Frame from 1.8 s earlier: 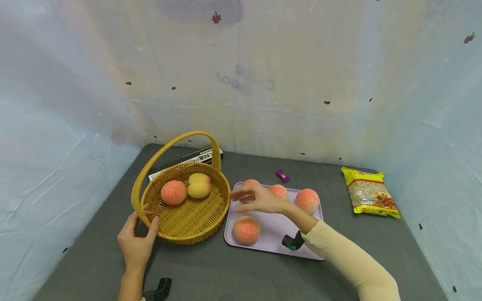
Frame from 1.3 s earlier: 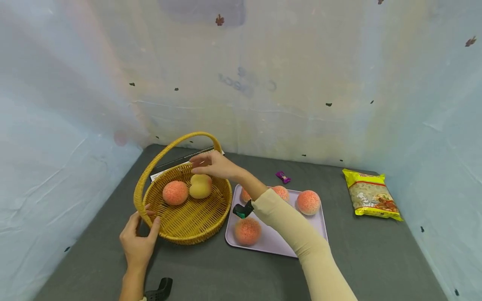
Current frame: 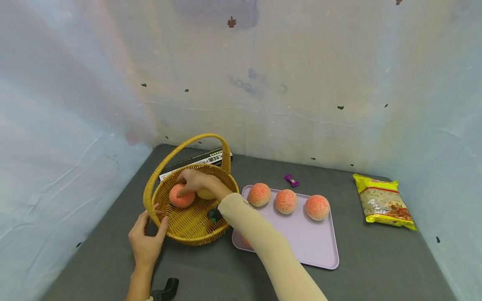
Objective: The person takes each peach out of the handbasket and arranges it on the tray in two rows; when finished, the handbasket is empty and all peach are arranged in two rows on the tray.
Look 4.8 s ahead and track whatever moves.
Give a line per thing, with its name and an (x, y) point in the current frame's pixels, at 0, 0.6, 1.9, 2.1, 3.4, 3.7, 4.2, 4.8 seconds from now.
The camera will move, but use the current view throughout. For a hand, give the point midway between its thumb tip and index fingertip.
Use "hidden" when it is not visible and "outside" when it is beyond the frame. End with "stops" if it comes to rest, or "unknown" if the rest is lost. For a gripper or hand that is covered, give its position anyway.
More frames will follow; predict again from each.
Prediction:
speckled pink-orange peach: hidden (181, 195) (179, 195) (178, 193) (268, 204) (285, 215) (289, 232) (291, 240)

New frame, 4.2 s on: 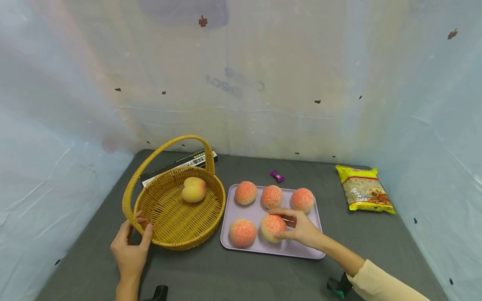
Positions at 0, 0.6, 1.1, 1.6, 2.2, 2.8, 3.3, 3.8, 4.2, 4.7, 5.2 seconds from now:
smooth yellow peach with red blush: (194, 190) (194, 190) (194, 190) (194, 190) (194, 190) (191, 186) (177, 193) (174, 195) (173, 196) (173, 196) (171, 191)
right hand: (269, 224) (271, 233) (271, 233) (262, 214) (199, 185) (192, 183) (177, 184) (160, 192) (161, 195) (162, 195) (161, 190)

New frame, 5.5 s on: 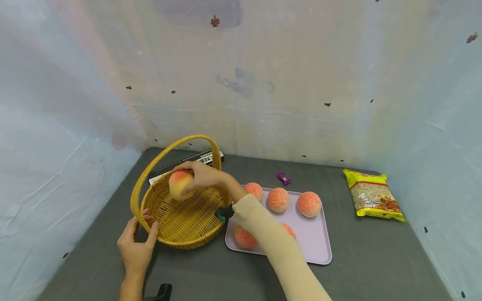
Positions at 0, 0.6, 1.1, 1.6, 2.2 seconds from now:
smooth yellow peach with red blush: (182, 185) (240, 190) (298, 213) (315, 227) (310, 240)
right hand: (172, 183) (233, 189) (292, 211) (310, 225) (305, 239)

